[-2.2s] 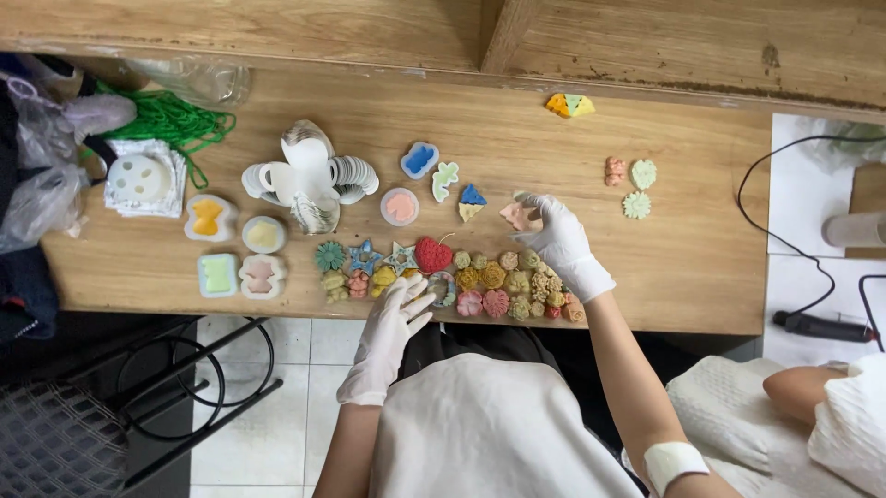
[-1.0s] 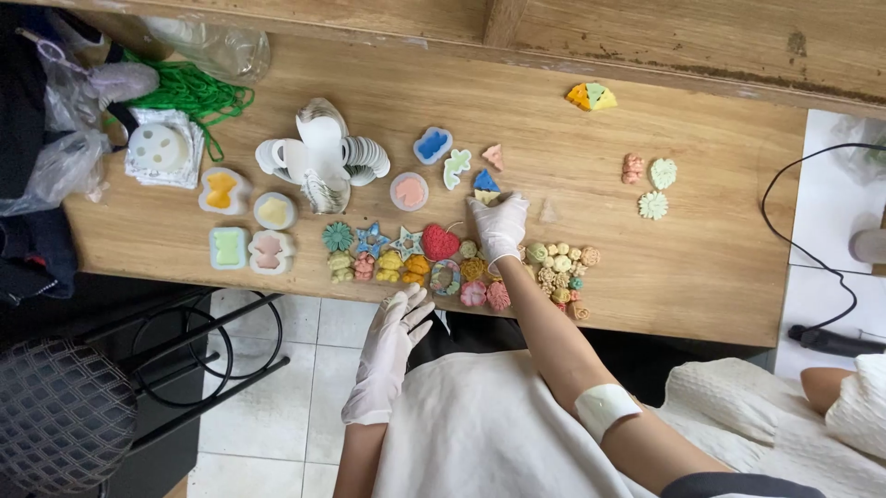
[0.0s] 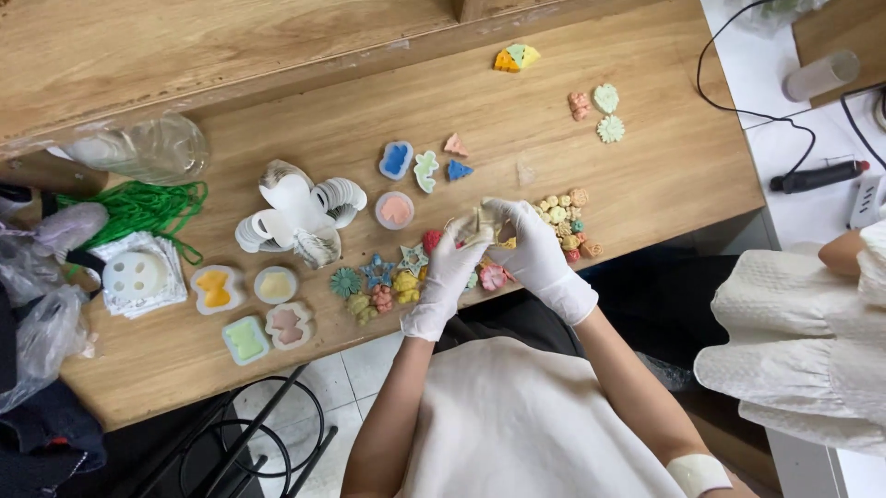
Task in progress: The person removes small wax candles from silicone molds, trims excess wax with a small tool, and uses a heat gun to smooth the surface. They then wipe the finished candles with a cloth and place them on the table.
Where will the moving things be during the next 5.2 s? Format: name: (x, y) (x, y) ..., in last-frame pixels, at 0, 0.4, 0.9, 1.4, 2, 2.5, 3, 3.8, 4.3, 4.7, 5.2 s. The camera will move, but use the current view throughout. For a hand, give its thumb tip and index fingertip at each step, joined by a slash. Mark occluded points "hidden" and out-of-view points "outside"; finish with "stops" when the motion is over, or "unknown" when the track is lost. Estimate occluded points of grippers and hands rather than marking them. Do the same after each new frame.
pale yellow triangular wax candle: (478, 225) (470, 237) (453, 232) (456, 234) (468, 230) (506, 241) (508, 225) (574, 241) (600, 232) (552, 225) (526, 242)
left hand: (487, 238)/(481, 220) (458, 242)/(470, 223) (455, 249)/(470, 245) (454, 239)/(470, 225) (462, 239)/(472, 226) (450, 216)/(487, 206) (479, 217)/(511, 206) (479, 221)/(518, 208) (503, 211)/(539, 200) (506, 219)/(527, 215) (491, 210)/(522, 202)
right hand: (488, 248)/(489, 203) (497, 239)/(496, 224) (468, 250)/(455, 235) (463, 258)/(450, 234) (470, 255)/(475, 207) (499, 252)/(522, 220) (503, 243)/(524, 214) (556, 258)/(571, 223) (575, 245)/(610, 219) (535, 245)/(552, 210) (523, 269)/(531, 231)

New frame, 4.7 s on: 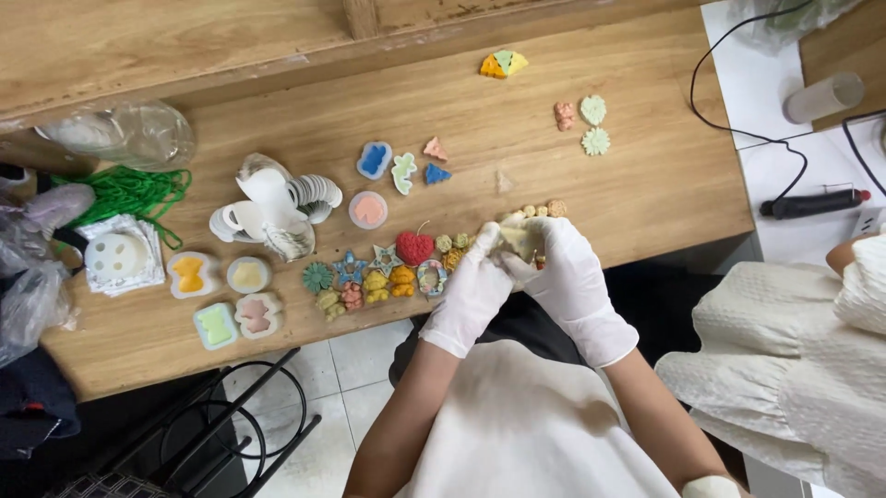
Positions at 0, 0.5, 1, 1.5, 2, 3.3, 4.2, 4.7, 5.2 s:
pale yellow triangular wax candle: (518, 239) (486, 257) (502, 238) (520, 231) (489, 238) (494, 243) (497, 251) (484, 248) (487, 232)
left hand: (484, 228)/(506, 225) (465, 219)/(497, 212) (475, 223)/(505, 216) (471, 221)/(503, 211) (464, 219)/(499, 210) (486, 212)/(501, 227) (491, 224)/(497, 220) (480, 226)/(487, 233) (463, 216)/(485, 226)
right hand: (503, 258)/(521, 224) (488, 282)/(496, 245) (500, 258)/(518, 222) (506, 249)/(539, 218) (483, 262)/(498, 225) (540, 220)/(546, 204) (495, 266)/(497, 257) (484, 272)/(484, 261) (496, 268)/(515, 200)

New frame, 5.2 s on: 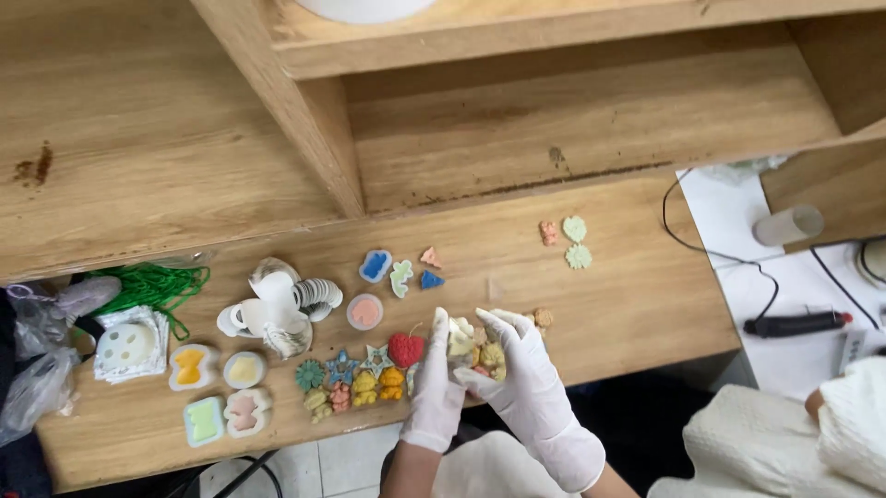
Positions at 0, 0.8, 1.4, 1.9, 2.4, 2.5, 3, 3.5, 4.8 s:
pale yellow triangular wax candle: (461, 336) (513, 278) (532, 285) (525, 329) (508, 338) (506, 338) (501, 338) (498, 337) (458, 335)
left hand: (443, 316)/(463, 326) (509, 400)/(479, 421) (474, 361)/(450, 363) (490, 354)/(485, 343) (498, 360)/(485, 341) (496, 357)/(485, 339) (483, 355)/(483, 347) (481, 353)/(479, 344) (430, 314)/(468, 308)
right hand: (463, 375)/(482, 312) (539, 280)/(494, 274) (571, 292)/(512, 274) (521, 361)/(520, 305) (507, 369)/(502, 315) (508, 372)/(498, 317) (501, 368)/(496, 323) (496, 363)/(490, 321) (446, 351)/(472, 313)

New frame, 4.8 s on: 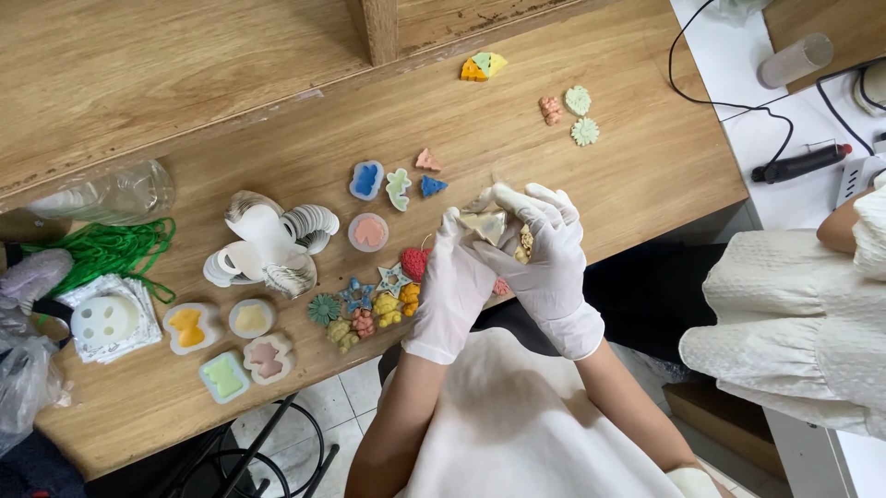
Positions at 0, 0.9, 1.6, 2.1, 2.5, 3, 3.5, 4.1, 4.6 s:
pale yellow triangular wax candle: (485, 225) (479, 231) (491, 237) (471, 257) (498, 240) (506, 223) (524, 229) (518, 230) (532, 240)
left hand: (446, 212)/(484, 198) (455, 227)/(485, 221) (451, 211)/(497, 204) (451, 210)/(469, 213) (448, 217)/(472, 214) (446, 209)/(489, 205) (502, 238)/(506, 226) (488, 247)/(485, 237) (494, 250)/(489, 253)
right hand: (476, 244)/(503, 192) (482, 255)/(484, 208) (487, 261)/(505, 220) (473, 281)/(483, 241) (485, 265)/(514, 227) (497, 246)/(523, 205) (510, 261)/(521, 214) (691, 184)/(723, 185) (713, 156)/(741, 154)

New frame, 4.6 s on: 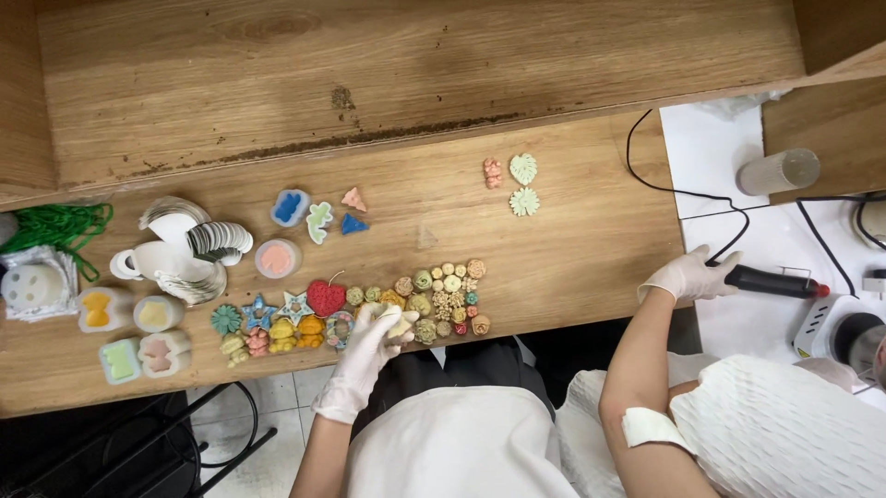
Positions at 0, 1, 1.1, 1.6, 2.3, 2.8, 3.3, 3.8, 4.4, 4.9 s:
pink tree-shaped wax candle: (354, 199) (354, 199) (368, 208) (485, 253) (517, 273) stops
pale yellow triangular wax candle: (396, 322) (393, 265) stops
left hand: (389, 310)/(389, 309) (388, 213)/(339, 190) (391, 218)/(351, 195) (495, 270)/(489, 222) (521, 292)/(526, 244) (513, 289)/(511, 242) (514, 291)/(515, 248) (513, 291)/(512, 248) (510, 291)/(509, 250) (520, 295)/(505, 246)
right hand: (706, 251)/(741, 256) (540, 312)/(589, 286) (514, 319)/(553, 284) (530, 287)/(543, 260) (536, 272)/(540, 259) (537, 276)/(540, 267) (529, 280)/(539, 272) (527, 277)/(535, 269) (520, 278)/(529, 272) (593, 285)/(578, 273)

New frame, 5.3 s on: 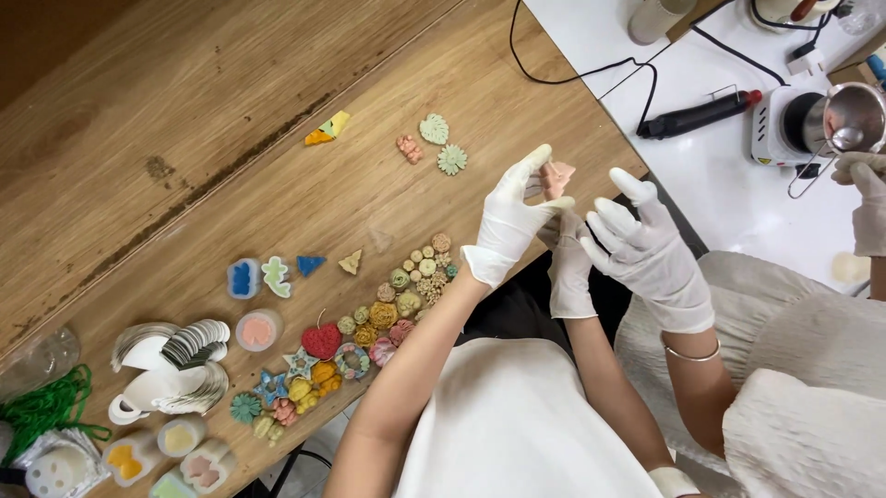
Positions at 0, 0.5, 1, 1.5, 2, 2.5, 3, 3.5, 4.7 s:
pale yellow triangular wax candle: (350, 261) (350, 261) (350, 261) (350, 261) (354, 252) (330, 266) (309, 284) (281, 312) (326, 294)
black heat gun with red nozzle: (702, 113) (702, 113) (702, 113) (702, 113) (702, 113) (702, 113) (702, 113) (727, 104) outside
left hand: (569, 202)/(542, 146) (586, 188)/(586, 147) (583, 223)/(576, 166) (377, 275)/(352, 258) (380, 250)/(364, 228) (400, 254)/(364, 226) (336, 295)/(298, 279) (314, 332)/(275, 315) (343, 312)/(309, 298)
right hand: (568, 213)/(552, 210) (583, 224)/(576, 205) (565, 223)/(558, 220) (551, 203)/(533, 204) (527, 217)/(513, 219) (542, 208)/(532, 204) (637, 140)/(674, 126) (666, 114)/(665, 118) (641, 104)/(680, 82)

